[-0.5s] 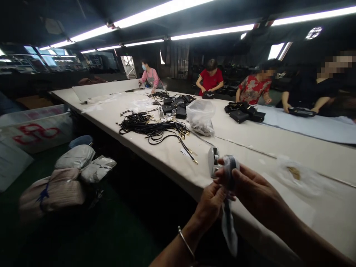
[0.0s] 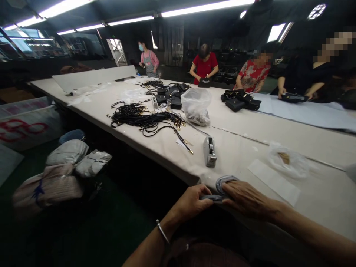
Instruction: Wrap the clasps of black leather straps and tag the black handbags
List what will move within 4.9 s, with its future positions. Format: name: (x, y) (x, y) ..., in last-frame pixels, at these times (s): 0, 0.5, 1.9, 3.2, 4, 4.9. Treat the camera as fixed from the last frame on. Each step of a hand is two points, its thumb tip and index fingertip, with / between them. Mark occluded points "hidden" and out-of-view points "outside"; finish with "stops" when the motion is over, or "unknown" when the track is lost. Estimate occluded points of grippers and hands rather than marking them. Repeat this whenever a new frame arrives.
strap in translucent white sleeve: (224, 186) (241, 193) (232, 175) (189, 159) (187, 146) (191, 152)
small brown paper strip: hidden hidden hidden (187, 145) (192, 149) (187, 153)
left hand: (212, 202)/(211, 199) (231, 182)/(225, 187) (235, 176)/(233, 178) (187, 161)/(188, 165) (185, 146)/(188, 152) (189, 155)/(189, 155)
right hand: (223, 200)/(225, 197) (242, 176)/(235, 200) (225, 159)/(223, 169) (189, 144)/(192, 145) (193, 149)/(195, 152) (190, 152)/(190, 157)

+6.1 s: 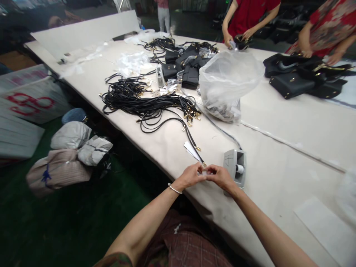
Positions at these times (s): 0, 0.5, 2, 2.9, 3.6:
strap in translucent white sleeve: (204, 171) (206, 176) (209, 175) (238, 190) (293, 223)
left hand: (206, 178)/(204, 174) (207, 183)/(207, 175) (205, 173)/(202, 171) (236, 193)/(232, 189) (309, 242)/(292, 227)
right hand: (204, 177)/(205, 173) (211, 180)/(208, 181) (244, 189)/(240, 189) (240, 198)/(237, 203) (297, 228)/(288, 222)

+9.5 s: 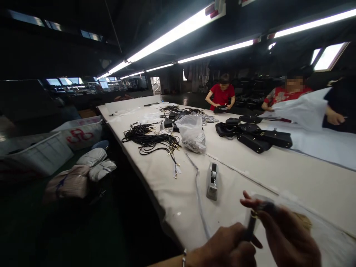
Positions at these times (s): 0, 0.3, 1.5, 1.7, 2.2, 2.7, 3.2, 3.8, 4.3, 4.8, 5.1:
strap in translucent white sleeve: (253, 221) (236, 229) (140, 219) (132, 196) (153, 232) (156, 236) (175, 219) (170, 254) (177, 216) (184, 209) (195, 215)
left hand: (251, 256)/(258, 250) (225, 264)/(223, 247) (137, 220)/(150, 223) (131, 222)/(147, 226) (136, 251)/(145, 243) (156, 224)/(166, 231) (162, 258)/(173, 259) (166, 230)/(175, 231) (174, 225)/(180, 236) (180, 230)/(191, 241) (194, 241)/(201, 253)
right hand: (261, 222)/(252, 203) (239, 241)/(229, 235) (137, 207)/(129, 232) (124, 186)/(121, 190) (149, 247)/(156, 251) (156, 221)/(151, 233) (168, 231)/(171, 230) (169, 234)/(164, 263) (170, 214)/(173, 205) (177, 211)/(178, 202) (190, 228)/(192, 231)

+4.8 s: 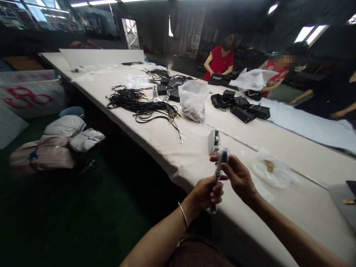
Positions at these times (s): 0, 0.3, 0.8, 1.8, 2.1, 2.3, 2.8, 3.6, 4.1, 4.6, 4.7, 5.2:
strap in translucent white sleeve: (221, 162) (225, 166) (244, 188) (259, 184) (251, 183) (225, 176) (221, 174) (222, 174) (218, 176) (214, 178) (212, 177) (197, 153)
left hand: (219, 177)/(225, 182) (230, 182)/(231, 189) (238, 190)/(234, 188) (259, 186)/(251, 186) (252, 192)/(248, 190) (227, 182)/(227, 182) (221, 180)/(221, 179) (222, 180)/(220, 181) unknown
right hand: (223, 163)/(218, 157) (223, 175)/(224, 177) (244, 191)/(247, 199) (260, 168)/(259, 185) unknown

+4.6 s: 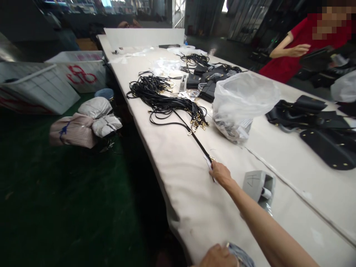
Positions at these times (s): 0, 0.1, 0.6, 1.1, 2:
strap in translucent white sleeve: (239, 255) (237, 256) (222, 215) (262, 252) outside
black leather strap with gold clasps: (192, 133) (194, 135) (198, 140) stops
small brown paper strip: hidden hidden (241, 223) (252, 241) hidden
left hand: outside outside (223, 220)/(220, 222) (255, 261)/(252, 262) outside
right hand: (209, 169)/(211, 168) (213, 174)/(215, 173) (237, 221)/(236, 224) (264, 266)/(255, 253) outside

